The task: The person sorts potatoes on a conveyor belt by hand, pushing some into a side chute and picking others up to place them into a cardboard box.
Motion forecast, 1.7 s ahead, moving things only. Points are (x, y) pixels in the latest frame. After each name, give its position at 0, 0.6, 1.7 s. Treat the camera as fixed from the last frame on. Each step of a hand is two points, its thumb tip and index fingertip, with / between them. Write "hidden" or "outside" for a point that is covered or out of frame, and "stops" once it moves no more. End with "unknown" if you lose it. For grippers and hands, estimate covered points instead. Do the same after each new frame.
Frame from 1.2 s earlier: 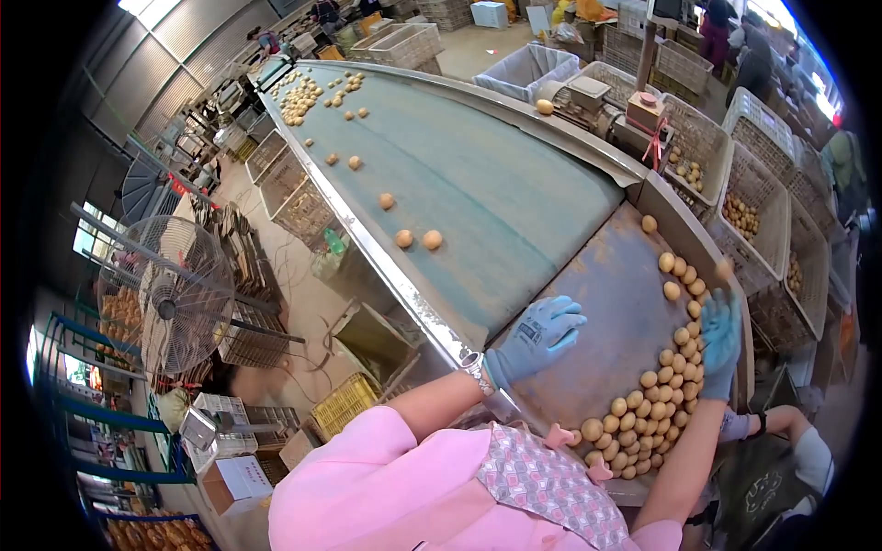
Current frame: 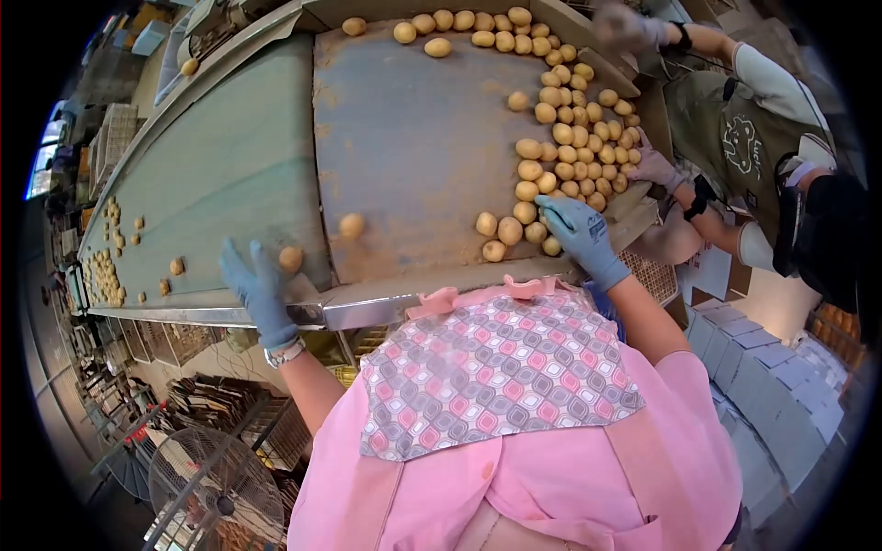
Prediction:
brownish potato: (164, 287) (164, 287) (233, 261)
left hand: (260, 245)/(244, 233) (289, 261)/(282, 243) (208, 283)/(188, 278)
right hand: (543, 224)/(534, 211) (472, 56)/(471, 45) (488, 197)/(473, 178)

